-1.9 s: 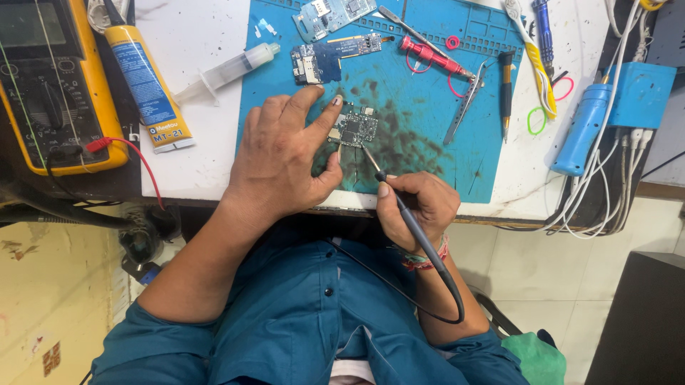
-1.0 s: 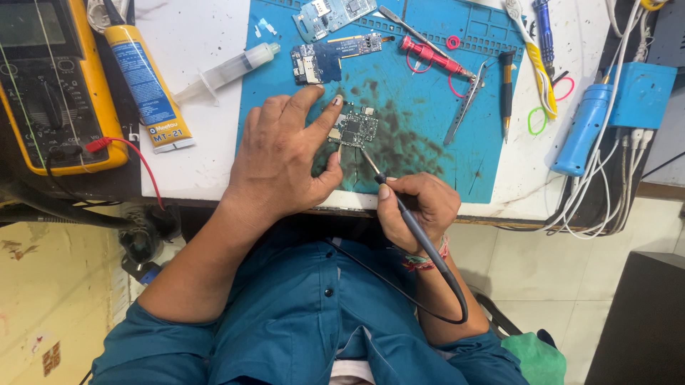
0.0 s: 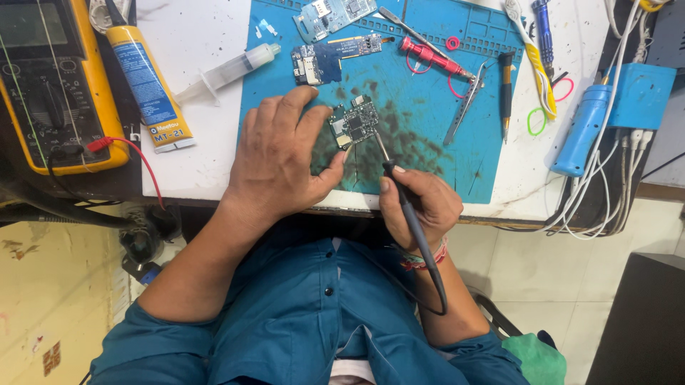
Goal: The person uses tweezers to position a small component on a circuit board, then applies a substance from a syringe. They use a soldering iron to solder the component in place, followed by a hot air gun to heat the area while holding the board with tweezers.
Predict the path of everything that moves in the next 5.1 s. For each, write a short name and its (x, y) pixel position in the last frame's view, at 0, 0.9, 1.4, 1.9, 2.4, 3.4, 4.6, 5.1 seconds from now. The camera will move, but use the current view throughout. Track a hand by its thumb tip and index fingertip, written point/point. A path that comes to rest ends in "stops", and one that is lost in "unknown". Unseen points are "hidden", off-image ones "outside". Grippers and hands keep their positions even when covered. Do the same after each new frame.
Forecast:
grey soldering iron: (411, 215) (413, 217) (411, 216) (410, 215) (414, 214) (405, 219) (420, 214) (428, 209)
right hand: (387, 179)/(398, 170) (388, 174)/(399, 174) (386, 175)/(395, 174) (385, 174)/(395, 174) (394, 172)/(402, 172) (378, 182)/(389, 179) (397, 171)/(407, 169) (397, 168)/(404, 163)

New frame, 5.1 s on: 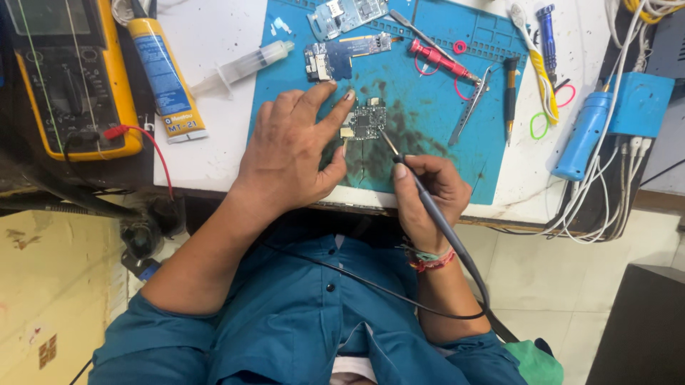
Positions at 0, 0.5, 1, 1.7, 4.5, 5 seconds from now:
grey soldering iron: (431, 206) (420, 195) (417, 194) (435, 194) hidden hidden
black and yellow hot air gun: hidden hidden hidden hidden (136, 157) (396, 150)
left hand: (341, 153)/(347, 97) (353, 151)/(355, 120) (351, 150)/(354, 119) (350, 150)/(354, 114) (167, 264)/(125, 230) (325, 271)/(310, 268)
right hand: (402, 166)/(409, 161) (388, 156)/(396, 149) (386, 155)/(394, 149) (405, 147)/(416, 142) (263, 72)/(279, 78) (347, 181)/(338, 155)

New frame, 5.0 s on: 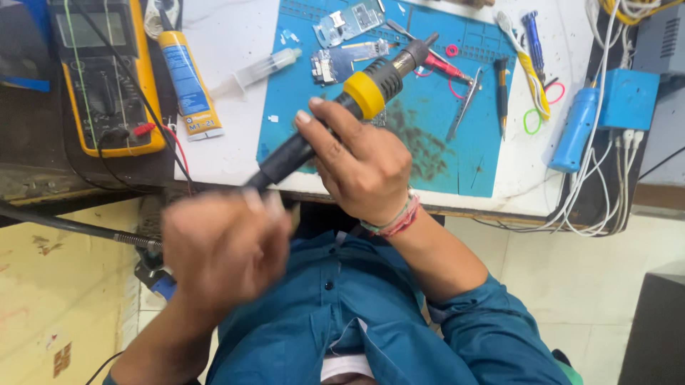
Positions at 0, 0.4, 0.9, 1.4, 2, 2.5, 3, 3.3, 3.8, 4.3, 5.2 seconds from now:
small dark green circuit board: hidden (368, 113) (364, 113) (353, 126) stops
black and yellow hot air gun: (351, 105) (305, 126) (300, 28) (324, 54) (316, 56) (318, 61) stops
perforated metal tweezers: (464, 104) (464, 104) (464, 104) (458, 101) (494, 112) (435, 121) (423, 144) (406, 149) (402, 147) stops
left hand: (293, 224)/(276, 218) (278, 187)/(245, 111) outside outside/(323, 12) outside/(322, 23) outside/(329, 24) outside/(330, 21) outside/(330, 24) (327, 2)/(330, 27) (326, 2)/(327, 32) (329, 1)/(332, 22)
right hand: (313, 145)/(297, 111) (288, 174)/(286, 156) (340, 130)/(390, 84) (426, 115)/(459, 103) (493, 111)/(496, 111) (434, 116)/(442, 113) (406, 123)/(406, 112) (394, 142)/(400, 132) (390, 143)/(395, 129) stops

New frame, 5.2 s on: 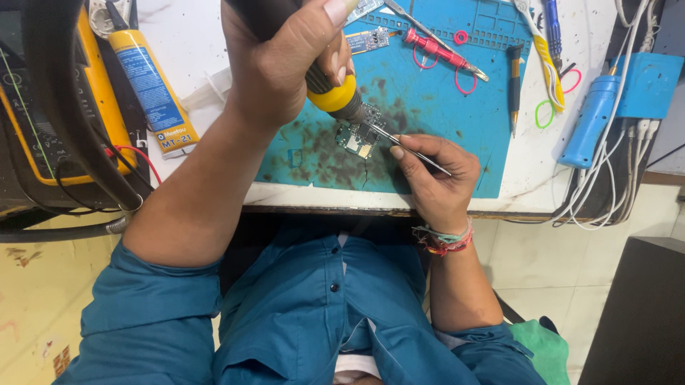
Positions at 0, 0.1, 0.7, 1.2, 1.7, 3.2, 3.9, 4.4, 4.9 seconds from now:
left hand: (339, 6)/(343, 31) (341, 6)/(346, 28) (342, 8)/(345, 32) (342, 10)/(343, 40) (343, 12)/(346, 36) (343, 15)/(341, 41) (344, 18)/(336, 48) stops

